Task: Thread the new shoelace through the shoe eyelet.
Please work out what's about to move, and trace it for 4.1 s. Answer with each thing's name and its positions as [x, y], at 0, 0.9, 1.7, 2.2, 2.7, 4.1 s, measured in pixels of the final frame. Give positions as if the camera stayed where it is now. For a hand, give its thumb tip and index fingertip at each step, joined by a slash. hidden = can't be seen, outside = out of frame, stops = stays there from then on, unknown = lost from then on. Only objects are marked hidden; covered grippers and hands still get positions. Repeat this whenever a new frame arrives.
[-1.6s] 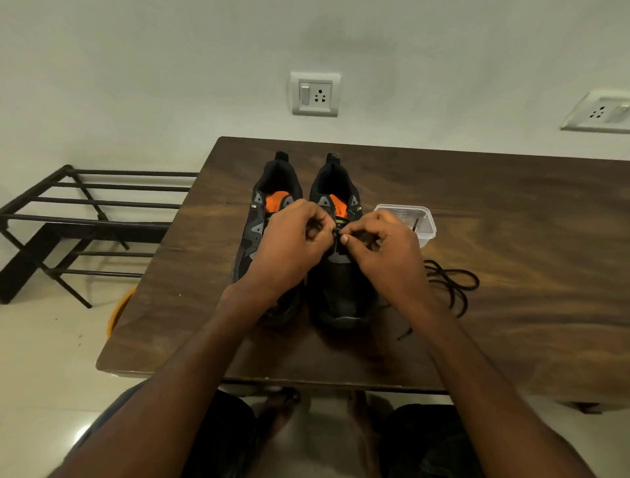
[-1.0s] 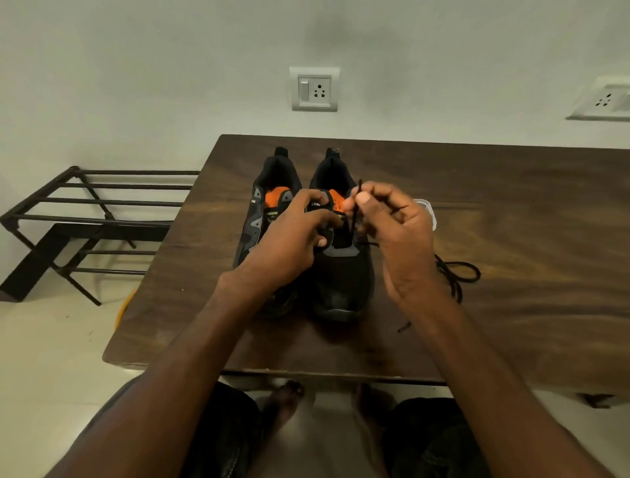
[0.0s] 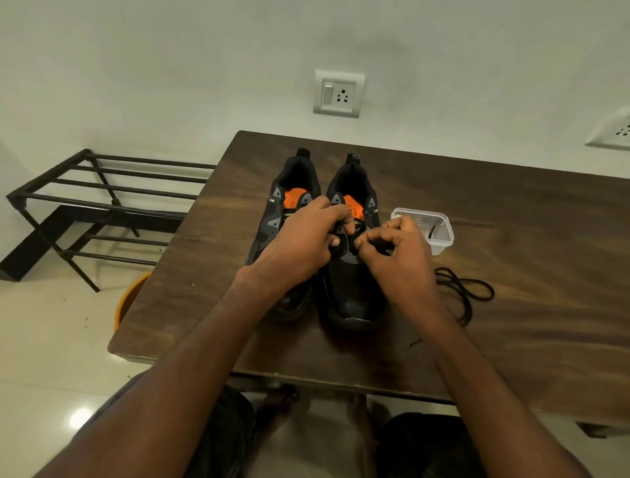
black shoelace: [457, 288] [456, 290] [456, 291] [459, 291] [467, 289] [384, 261]
left hand: [331, 237]/[351, 227] [328, 247]/[353, 236] [331, 246]/[354, 239] [344, 241]/[349, 232] [324, 184]/[330, 192] [342, 253]/[339, 250]
right hand: [357, 241]/[356, 238] [350, 243]/[348, 238] [359, 252]/[362, 245] [361, 255]/[359, 231] [354, 270]/[363, 229] [354, 271]/[374, 230]

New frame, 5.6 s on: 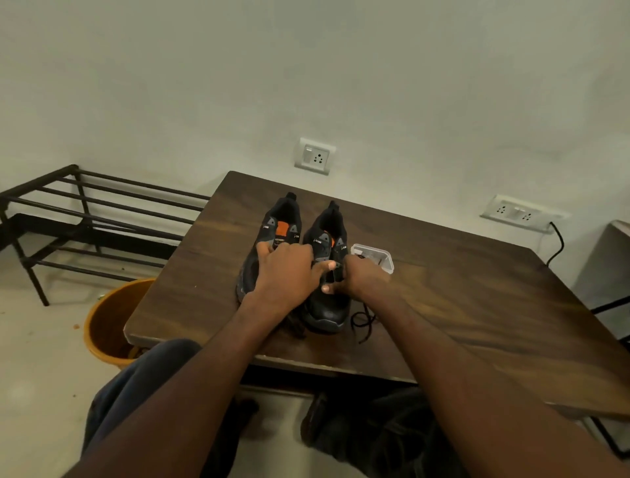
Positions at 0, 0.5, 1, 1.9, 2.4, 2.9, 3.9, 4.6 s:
black shoelace: [364, 315] [378, 285] [397, 257] [360, 292] [365, 259] [370, 288] [373, 307] [356, 332]
left hand: [332, 261]/[312, 270] [321, 233]/[322, 226] [368, 136]/[387, 126] [327, 268]/[319, 271] [357, 206]/[365, 235] [346, 224]/[334, 240] [320, 237]/[334, 236] [315, 263]/[330, 248]
right hand: [321, 289]/[345, 274] [346, 233]/[346, 250] [408, 188]/[407, 167] [342, 281]/[345, 270] [367, 218]/[358, 226] [382, 280]/[399, 272] [337, 250]/[334, 248] [330, 262]/[325, 259]

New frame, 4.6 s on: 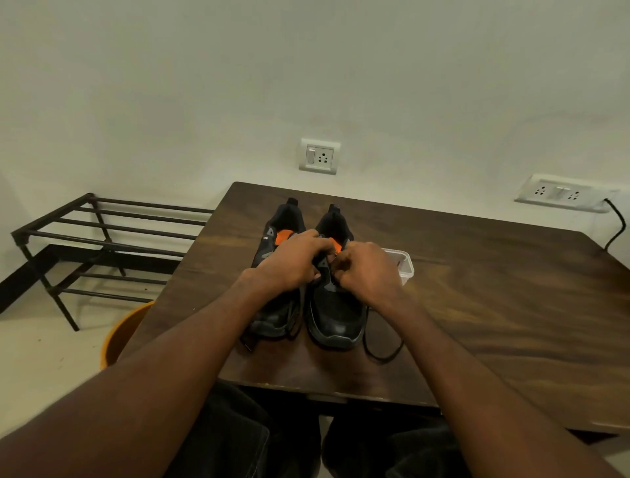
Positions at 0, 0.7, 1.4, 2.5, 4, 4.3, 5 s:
black shoelace: [372, 350] [370, 352] [376, 321] [325, 268] [303, 281] [353, 247] [395, 301]
left hand: [319, 273]/[335, 255] [319, 273]/[322, 265] [321, 266]/[317, 269] [325, 257]/[322, 256] [283, 246]/[278, 240] [298, 225]/[301, 217] [359, 237]/[356, 221]
right hand: [337, 271]/[330, 267] [333, 276]/[329, 277] [338, 282]/[330, 270] [339, 282]/[331, 268] [316, 275]/[320, 270] [389, 213]/[387, 209] [353, 236]/[350, 242]

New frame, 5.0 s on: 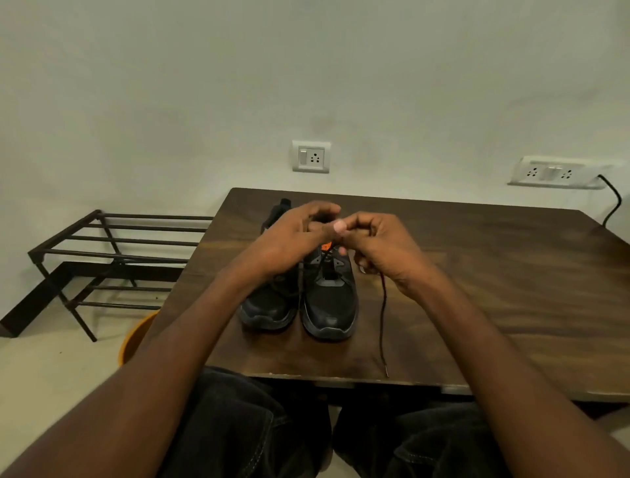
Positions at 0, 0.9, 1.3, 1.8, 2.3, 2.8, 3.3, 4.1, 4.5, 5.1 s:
black shoelace: [382, 286] [331, 255] [330, 264] [315, 265] [313, 288] [315, 286] [314, 295] [328, 275] [352, 265] [354, 270]
left hand: [343, 229]/[341, 214] [331, 246]/[331, 232] [332, 253]/[337, 248] [318, 252]/[319, 255] [329, 257]/[333, 257] [330, 263]/[333, 265] [332, 266]/[336, 268] [317, 260]/[329, 250] [305, 261]/[321, 262] [307, 267]/[325, 265]
right hand: [338, 229]/[337, 235] [350, 245]/[341, 244] [340, 248]/[342, 244] [329, 255]/[342, 264] [339, 258]/[350, 264] [339, 256]/[349, 259] [338, 257]/[347, 260] [345, 270]/[345, 270] [379, 245]/[380, 230] [363, 250]/[364, 238]

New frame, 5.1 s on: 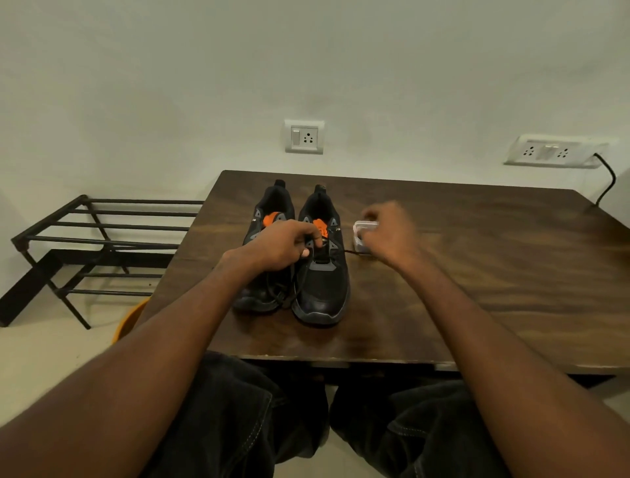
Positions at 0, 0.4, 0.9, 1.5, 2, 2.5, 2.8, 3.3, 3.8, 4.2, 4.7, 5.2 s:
black shoelace: [349, 251] [364, 233] [364, 247] [367, 272] [368, 270] [334, 256] [354, 255] [354, 273] [357, 283] [353, 282] stops
left hand: [302, 249]/[320, 247] [300, 249]/[320, 246] [301, 249]/[321, 248] [306, 249]/[312, 229] [306, 244]/[301, 241] [312, 191]/[323, 216] [307, 203]/[312, 201] [310, 208]/[312, 207] [304, 212]/[309, 212] [297, 241]/[320, 222] [298, 243]/[314, 234] [299, 247]/[315, 234]
right hand: [359, 230]/[360, 219] [405, 209]/[400, 195] [397, 224]/[392, 223] [334, 252]/[342, 257] [342, 258]/[342, 260] [353, 197]/[350, 196] [356, 235]/[363, 224] [357, 240]/[355, 211] [317, 236]/[320, 213] [328, 237]/[318, 236] [328, 245]/[322, 242] [321, 244]/[314, 234]

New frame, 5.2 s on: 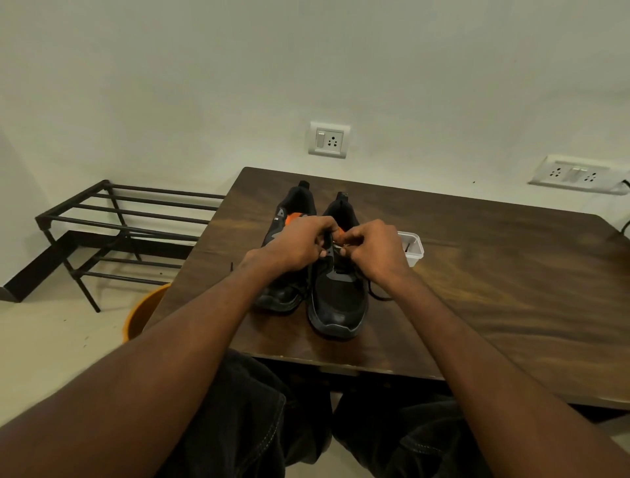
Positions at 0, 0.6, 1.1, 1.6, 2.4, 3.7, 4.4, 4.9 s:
black shoelace: [371, 290] [335, 255] [334, 255] [334, 244] [316, 260] [312, 244] [363, 228] [368, 230]
left hand: [321, 250]/[338, 238] [318, 247]/[333, 239] [321, 253]/[338, 233] [328, 245]/[331, 246] [319, 194]/[318, 197] [309, 224]/[312, 218] [316, 204]/[320, 188] [319, 239]/[322, 245]
right hand: [343, 249]/[337, 238] [339, 250]/[337, 251] [340, 250]/[334, 254] [331, 260]/[332, 252] [331, 261]/[337, 248] [310, 261]/[323, 268] [401, 204]/[395, 196] [392, 218]/[390, 215]

